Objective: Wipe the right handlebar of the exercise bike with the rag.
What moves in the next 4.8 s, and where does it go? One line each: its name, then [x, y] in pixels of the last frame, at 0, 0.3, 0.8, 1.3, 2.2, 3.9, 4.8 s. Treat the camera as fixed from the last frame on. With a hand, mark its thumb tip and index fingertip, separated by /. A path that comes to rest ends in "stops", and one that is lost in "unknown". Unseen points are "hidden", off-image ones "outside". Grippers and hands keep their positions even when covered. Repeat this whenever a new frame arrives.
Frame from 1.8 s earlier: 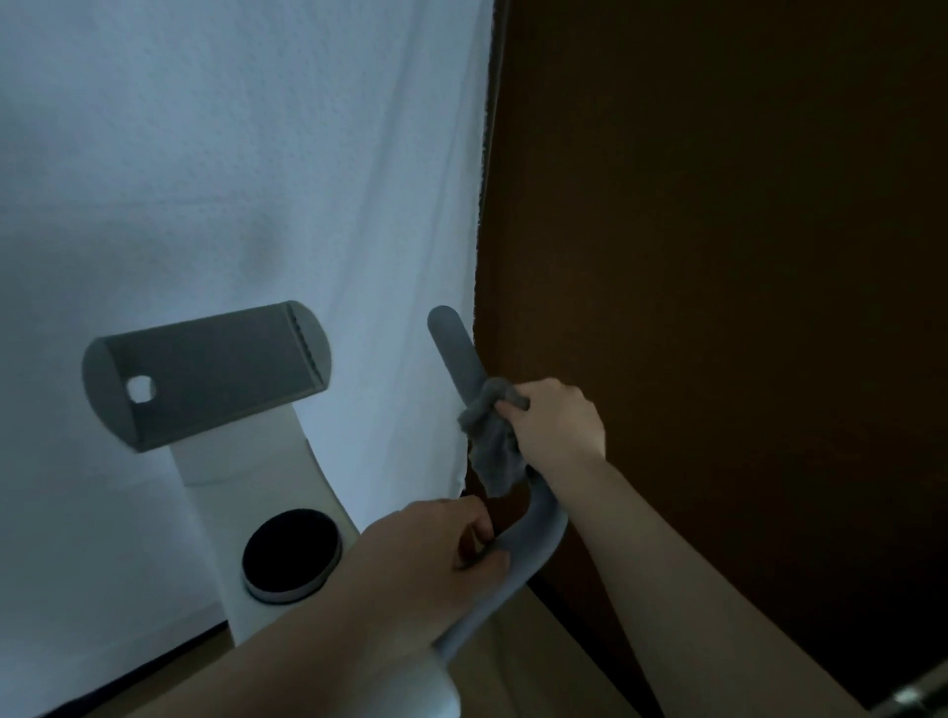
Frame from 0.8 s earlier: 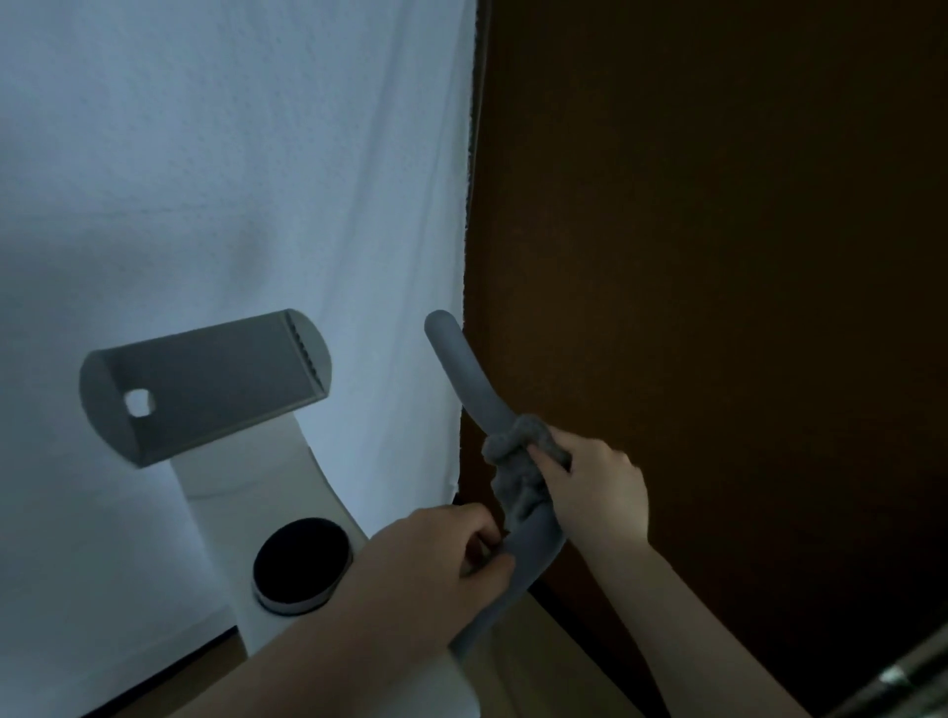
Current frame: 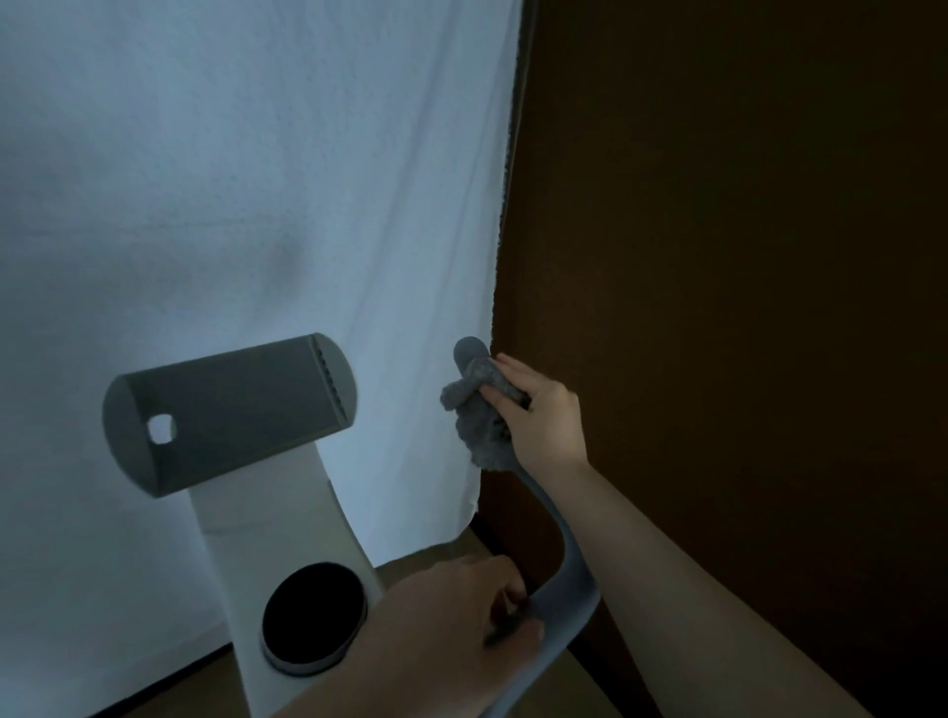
gray rag: [483, 412] [475, 402] [500, 425] [482, 382] [474, 371] [484, 406] [485, 391]
left hand: [549, 602]/[540, 587] [543, 598]/[541, 581] [545, 602]/[536, 588] [547, 608]/[531, 606] [547, 601]/[536, 581] unknown
right hand: [485, 390]/[487, 354] [454, 413]/[503, 356] [488, 453]/[520, 417] [460, 407]/[491, 375] [462, 412]/[483, 377] [442, 394]/[473, 375] [452, 407]/[488, 371]

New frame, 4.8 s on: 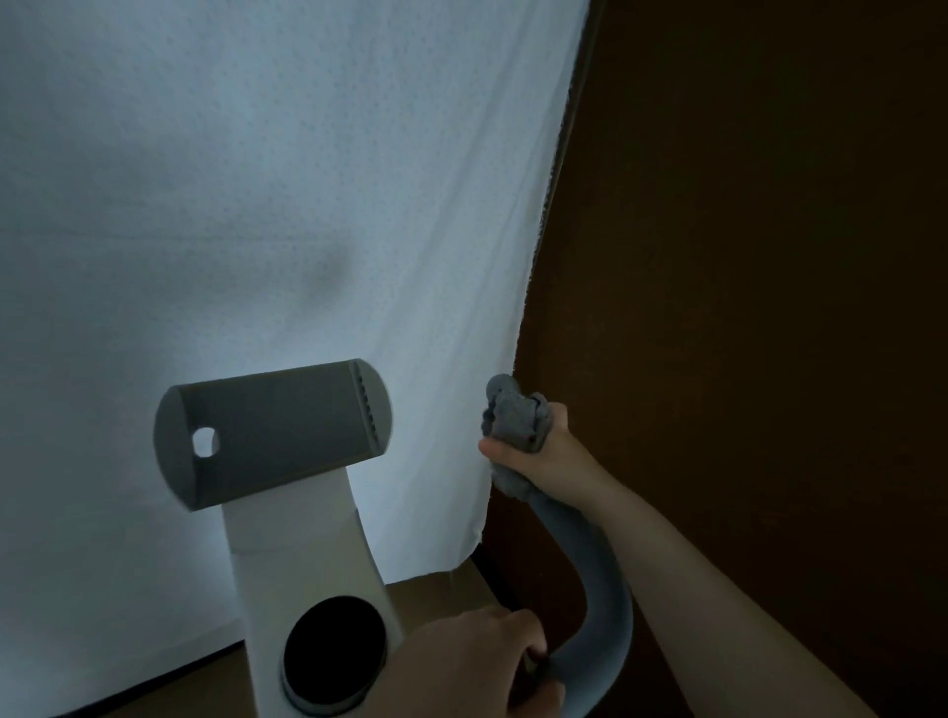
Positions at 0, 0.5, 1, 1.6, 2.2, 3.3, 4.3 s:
gray rag: [515, 429] [493, 402] [533, 488] [568, 552] [580, 569] [579, 648] [527, 691]
left hand: [519, 716]/[493, 670] [579, 629]/[565, 605] [579, 665]/[566, 647] [573, 678]/[562, 665] [576, 685]/[565, 686] [575, 683]/[560, 667] outside
right hand: [482, 443]/[519, 409] [496, 377]/[511, 362] [536, 474]/[545, 454] [589, 543]/[592, 493] [598, 559]/[603, 538] [593, 628]/[607, 600] [538, 680]/[544, 632]

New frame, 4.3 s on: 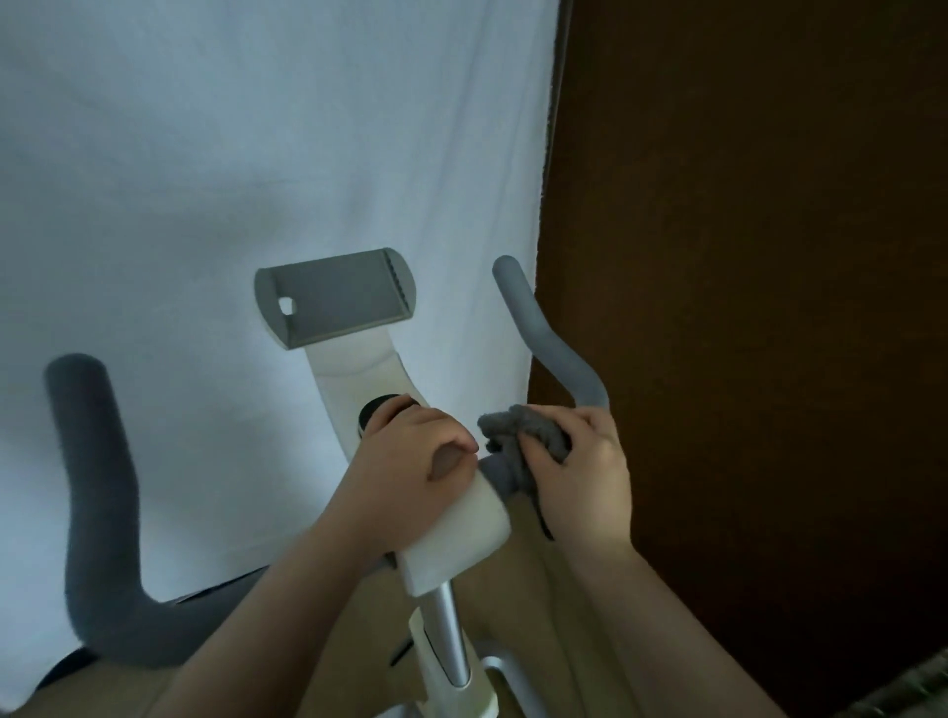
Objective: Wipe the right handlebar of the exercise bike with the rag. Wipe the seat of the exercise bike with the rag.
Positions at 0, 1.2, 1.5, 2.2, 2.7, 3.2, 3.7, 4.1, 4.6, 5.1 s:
gray rag: [521, 440] [504, 443] [463, 451] [377, 500] outside outside outside hidden hidden hidden
left hand: [468, 446]/[476, 452] [438, 423]/[442, 428] [405, 435]/[425, 425] [311, 572]/[337, 531] [268, 710]/[283, 585] outside outside unknown
right hand: [528, 431]/[533, 406] [503, 427]/[507, 416] [461, 451]/[468, 433] [374, 526]/[401, 492] outside outside outside unknown

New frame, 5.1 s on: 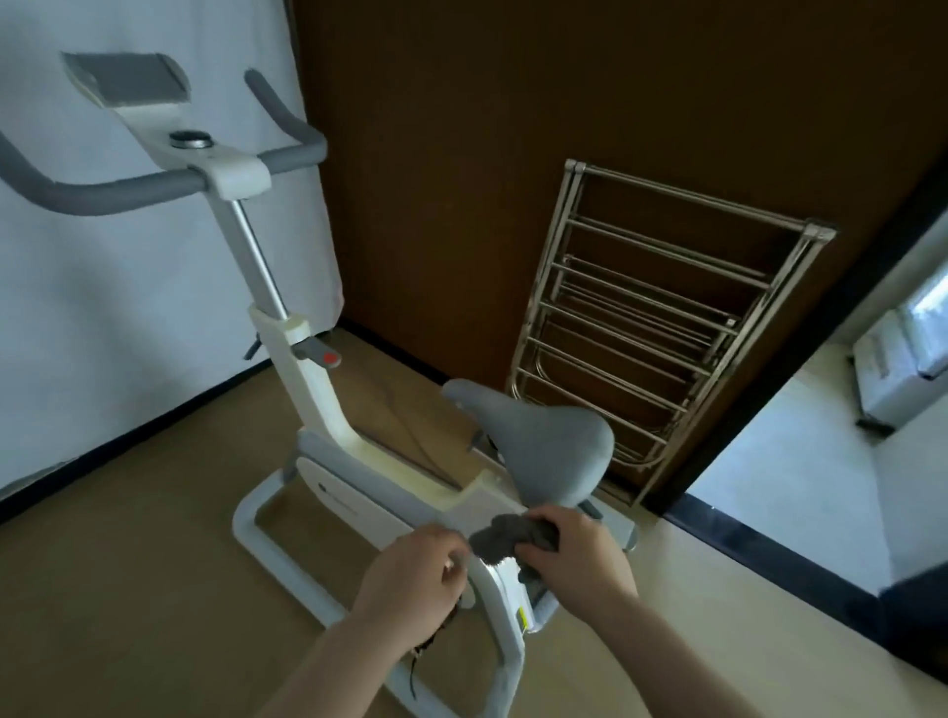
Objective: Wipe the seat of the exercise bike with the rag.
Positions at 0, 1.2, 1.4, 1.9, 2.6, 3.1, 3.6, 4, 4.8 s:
gray rag: [512, 539] [544, 538] [591, 509] [600, 471] [601, 469] [611, 445] [600, 477] [595, 487] [608, 449]
left hand: [468, 548]/[477, 541] [495, 513]/[498, 512] [538, 504]/[538, 507] [575, 471]/[574, 473] [586, 470]/[591, 444] [573, 474]/[583, 454] [567, 477]/[579, 453] [562, 479]/[582, 449] [568, 457]/[576, 441]
right hand: [518, 548]/[516, 522] [556, 544]/[543, 524] [600, 516]/[589, 493] [601, 491]/[597, 463] [589, 480]/[611, 466] [601, 452]/[614, 440] [588, 469]/[612, 459] [576, 488]/[607, 476] [592, 451]/[612, 438]

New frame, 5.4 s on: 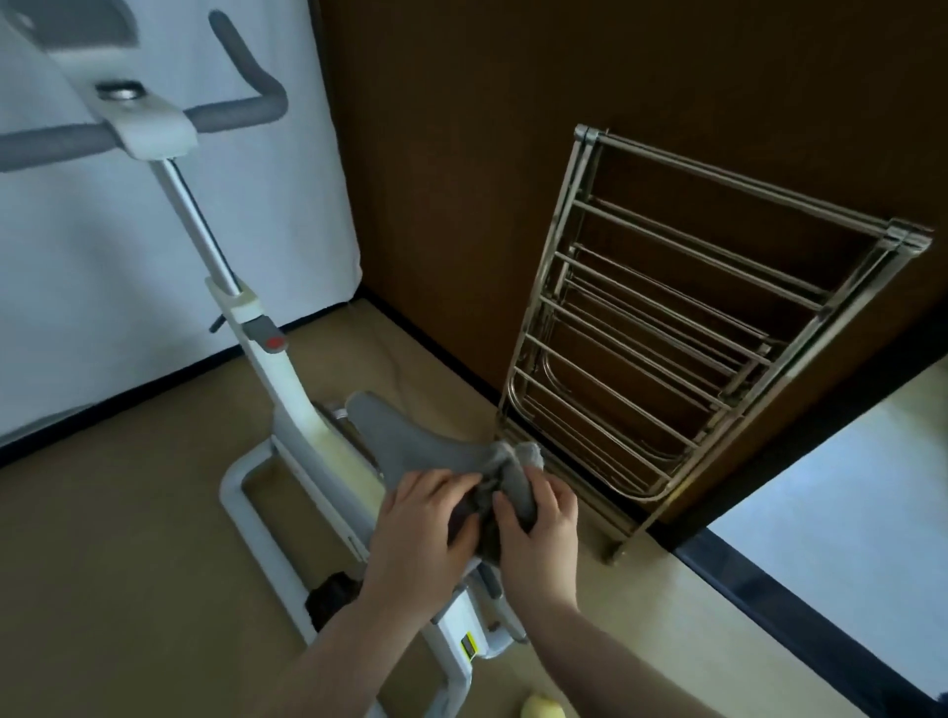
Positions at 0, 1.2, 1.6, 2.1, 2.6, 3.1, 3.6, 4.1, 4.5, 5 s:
gray rag: [507, 486] [488, 454] [490, 449] [511, 472] [497, 452] [495, 467] [501, 450] [512, 480] [522, 504] [500, 490]
left hand: [475, 513]/[476, 480] [482, 491]/[476, 469] [480, 484]/[477, 471] [481, 489]/[481, 468] [479, 491]/[478, 468] [478, 495]/[477, 467] [472, 500]/[466, 482] [466, 515]/[466, 484] [461, 521]/[464, 488] [448, 512]/[458, 487]
right hand: [500, 497]/[517, 465] [495, 454]/[479, 443] [491, 446]/[477, 439] [522, 481]/[509, 454] [494, 446]/[487, 422] [495, 474]/[491, 440] [496, 450]/[493, 434] [503, 497]/[516, 470] [509, 509]/[534, 487] [488, 494]/[525, 459]

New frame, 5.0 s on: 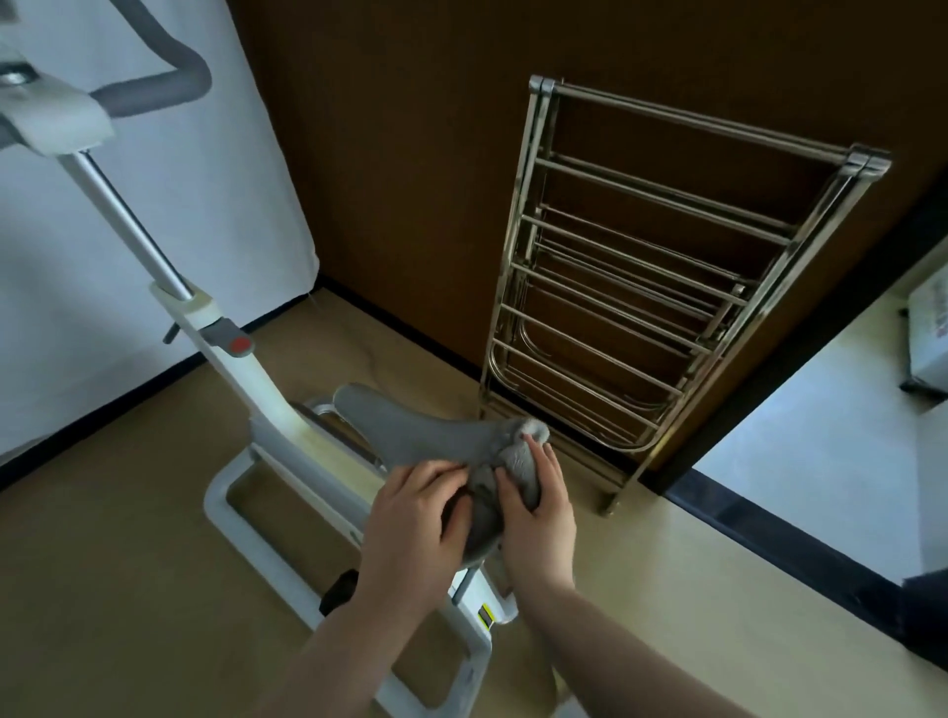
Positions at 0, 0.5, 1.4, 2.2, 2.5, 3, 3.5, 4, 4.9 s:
gray rag: [511, 465] [505, 437] [445, 413] [422, 418] [403, 413] [504, 454] [510, 425] [511, 445] [420, 421]
left hand: [464, 495]/[468, 469] [471, 461]/[472, 457] [471, 454]/[470, 449] [453, 489]/[465, 478] [451, 493]/[467, 478] [446, 501]/[453, 485] [450, 510]/[453, 484] [459, 488]/[461, 472] [436, 451]/[422, 443]
right hand: [500, 471]/[531, 430] [505, 445]/[501, 434] [437, 413]/[422, 417] [413, 429]/[419, 404] [394, 417]/[406, 392] [498, 487]/[500, 463] [500, 427]/[510, 413] [499, 457]/[507, 426] [416, 420]/[409, 414]

